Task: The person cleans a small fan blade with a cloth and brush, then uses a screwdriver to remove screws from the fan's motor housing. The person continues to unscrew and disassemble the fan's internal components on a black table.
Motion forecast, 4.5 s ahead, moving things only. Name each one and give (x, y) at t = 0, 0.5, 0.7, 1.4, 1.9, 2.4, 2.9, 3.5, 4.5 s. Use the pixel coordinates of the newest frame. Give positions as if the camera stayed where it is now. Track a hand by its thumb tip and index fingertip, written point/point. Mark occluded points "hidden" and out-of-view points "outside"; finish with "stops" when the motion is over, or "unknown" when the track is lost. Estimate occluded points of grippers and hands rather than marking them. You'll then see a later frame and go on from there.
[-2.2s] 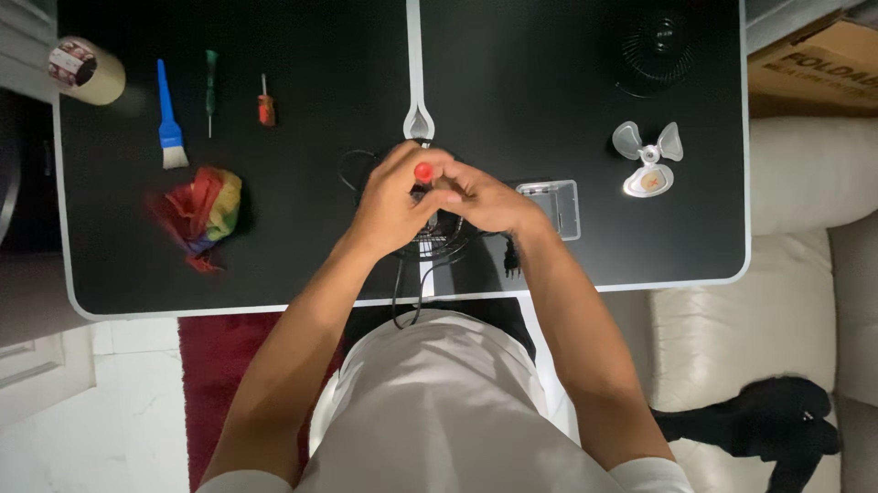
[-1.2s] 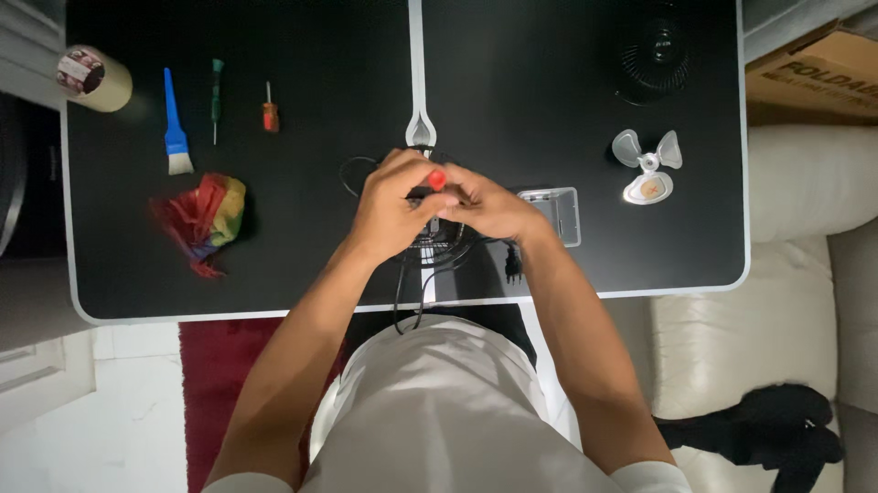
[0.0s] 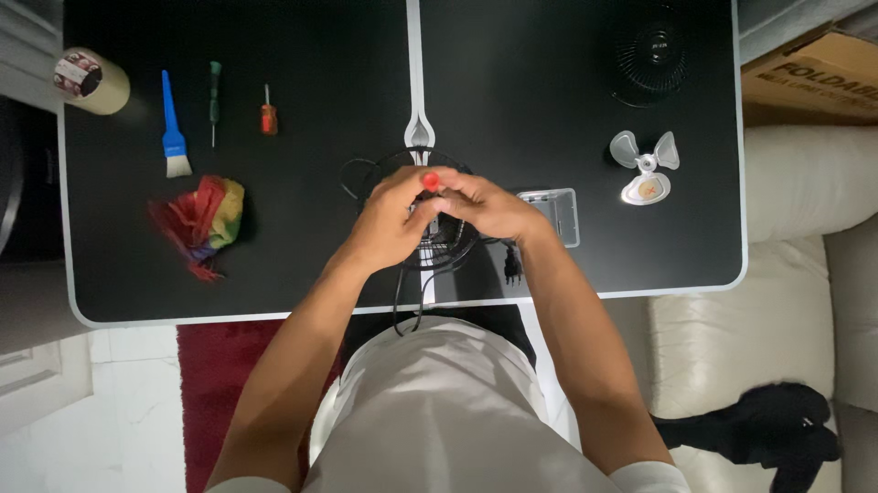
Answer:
black screwdriver with red cap: (431, 189) (429, 189) (431, 190) (427, 189) (428, 192) (429, 193) (428, 195) (332, 168) (350, 243)
left hand: (441, 204)/(446, 177) (436, 200)/(441, 176) (443, 202)/(436, 171) (443, 198)/(443, 179) (446, 205)/(444, 188) (443, 203)/(433, 185) (444, 205)/(439, 182) (342, 157)/(352, 174) (379, 234)/(367, 233)
right hand: (437, 203)/(422, 181) (434, 204)/(419, 189) (435, 212)/(422, 190) (434, 204)/(420, 190) (435, 209)/(420, 185) (437, 211)/(424, 193) (435, 212)/(422, 195) (438, 225)/(430, 206) (432, 217)/(429, 211)

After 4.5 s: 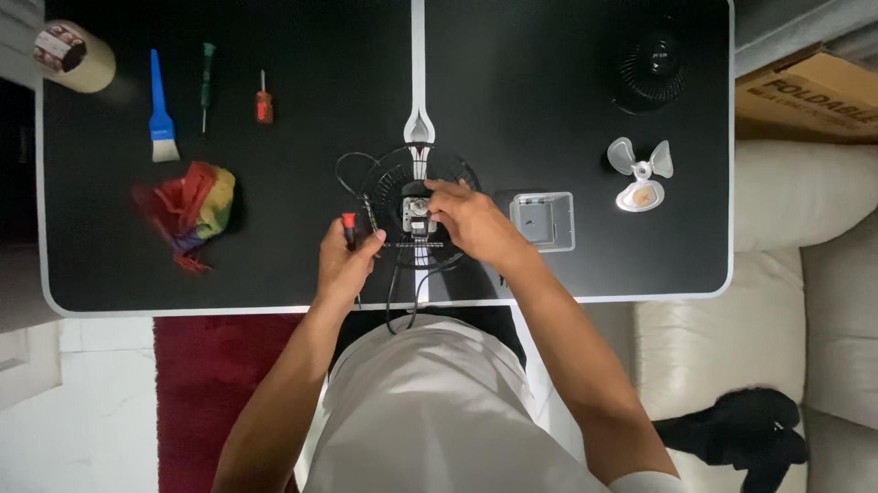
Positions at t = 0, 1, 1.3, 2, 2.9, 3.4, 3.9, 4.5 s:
black screwdriver with red cap: (351, 241) (351, 240) (352, 242) (354, 243) (361, 246) (363, 248) (365, 250) (372, 247)
black fan body with rear grille: (421, 207) (419, 207) (421, 207) (422, 210) (428, 206) (430, 205) (430, 208) (438, 214)
small metal fan motor: (418, 215) (418, 215) (418, 215) (418, 215) (418, 215) (426, 213) (430, 217) (439, 236)
left hand: (382, 232)/(368, 231) (382, 235)/(370, 231) (384, 235)/(370, 234) (385, 237)/(373, 235) (388, 245)/(374, 242) (388, 249)/(377, 247) (388, 247)/(382, 247) (391, 245)/(385, 246)
right hand: (438, 217)/(435, 211) (561, 217)/(569, 205) (566, 223)/(567, 209) (560, 225)/(565, 228) (469, 265)/(482, 241) (432, 250)/(430, 188) (435, 247)/(432, 199) (445, 262)/(438, 218)

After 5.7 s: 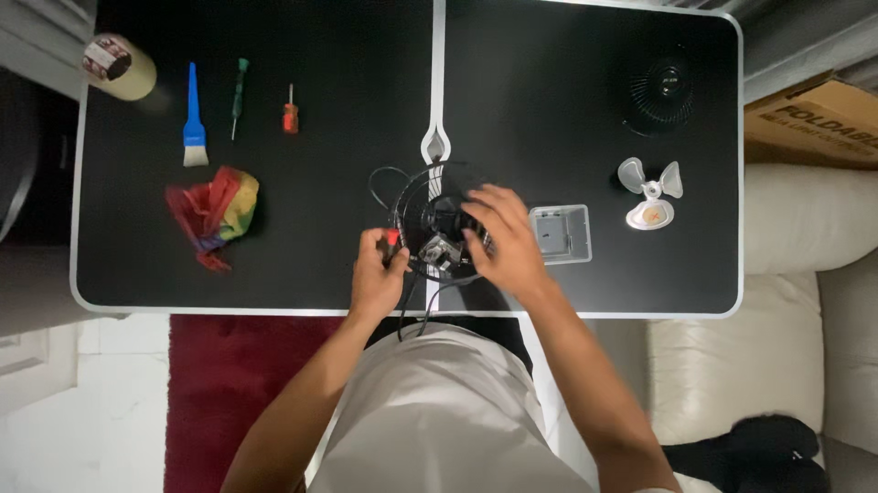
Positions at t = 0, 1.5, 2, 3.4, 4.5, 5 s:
black screwdriver with red cap: (388, 252) (425, 189) (446, 204) (449, 194) (453, 203) (449, 207)
black fan body with rear grille: (451, 223) (457, 228) (460, 228) (457, 241) stops
left hand: (404, 253)/(392, 240) (428, 193)/(434, 179) (444, 206)/(451, 193) (455, 200)/(450, 186) (438, 211)/(463, 184) (438, 204)/(459, 187)
right hand: (470, 233)/(467, 208) (440, 278)/(446, 194) (442, 279)/(442, 195) (439, 234)/(439, 201) (439, 225)/(433, 205) (442, 224)/(435, 196)

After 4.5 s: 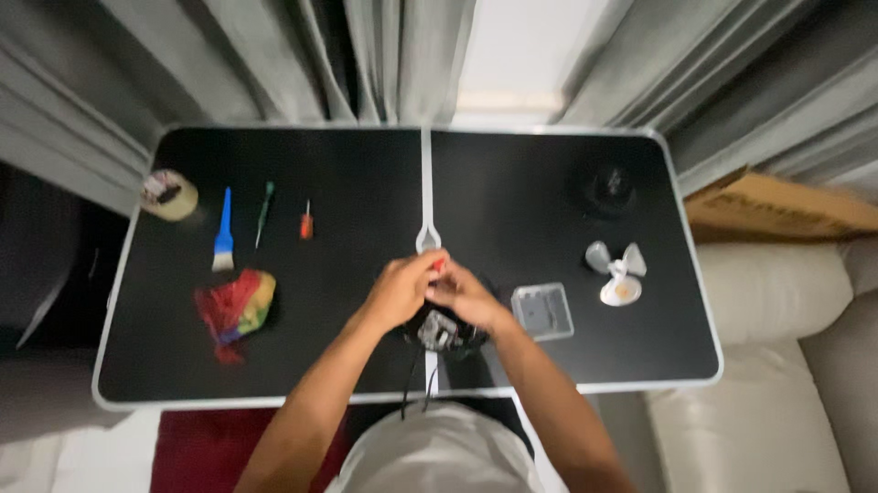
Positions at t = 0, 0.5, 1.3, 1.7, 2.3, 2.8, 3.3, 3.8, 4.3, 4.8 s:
left hand: (425, 276)/(443, 253) (423, 270)/(440, 255) (430, 276)/(441, 247) (432, 276)/(430, 261) (425, 268)/(437, 246) (441, 273)/(437, 255) (438, 272)/(426, 262) (431, 266)/(437, 242) (439, 270)/(431, 252) (444, 274)/(432, 260)

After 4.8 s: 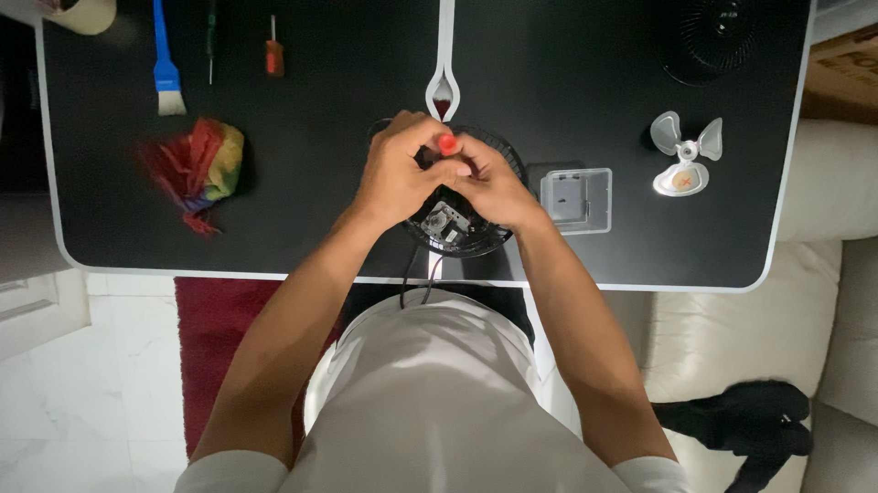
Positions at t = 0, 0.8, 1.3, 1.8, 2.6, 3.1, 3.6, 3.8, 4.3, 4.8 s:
left hand: (465, 167)/(450, 145) (445, 150)/(455, 109) (448, 156)/(453, 125) (456, 156)/(448, 133) (452, 155)/(448, 134) (447, 150)/(453, 120) (442, 149)/(455, 113) (447, 153)/(446, 130) (446, 151)/(447, 123) (450, 151)/(454, 125)
right hand: (439, 173)/(434, 158) (445, 165)/(432, 150) (442, 168)/(430, 155) (439, 168)/(430, 146) (443, 175)/(433, 145) (442, 171)/(432, 141) (443, 164)/(429, 139) (437, 173)/(430, 145) stops

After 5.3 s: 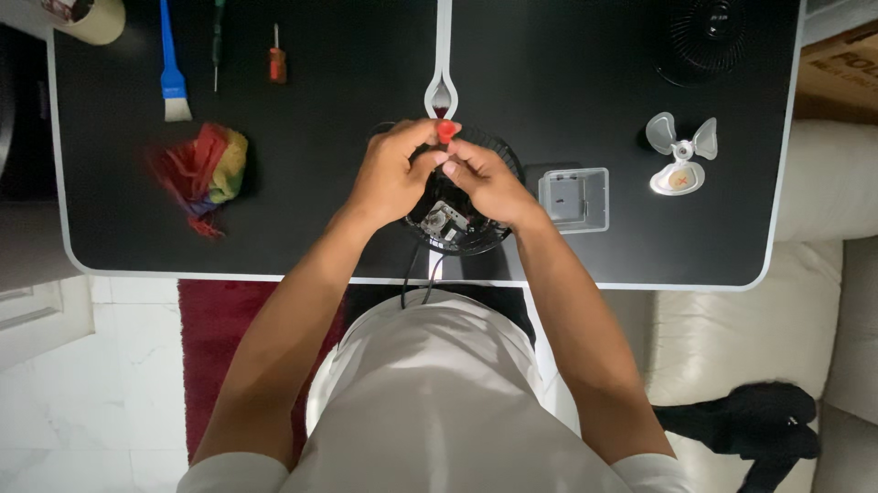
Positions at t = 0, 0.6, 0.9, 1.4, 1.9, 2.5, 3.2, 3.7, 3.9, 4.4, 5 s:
black screwdriver with red cap: (444, 142) (446, 143) (447, 150) (443, 150) (449, 140) (457, 126) (457, 126) (458, 126) (456, 129) (448, 140) (444, 153)
left hand: (443, 154)/(451, 127) (443, 153)/(452, 130) (461, 166)/(446, 143) (458, 165)/(445, 144) (427, 180)/(428, 168) (433, 189)/(433, 183) (432, 188)/(432, 184) (435, 179)/(431, 179) (431, 169)/(431, 166) (448, 164)/(446, 161) (450, 158)/(434, 111)
right hand: (443, 168)/(431, 151) (445, 165)/(429, 152) (438, 175)/(432, 154) (436, 175)/(434, 155) (449, 154)/(436, 154) (459, 140)/(445, 141) (457, 143)/(441, 142) (457, 142)/(442, 141) (457, 145)/(444, 145) (457, 153)/(440, 146) (457, 162)/(449, 152)

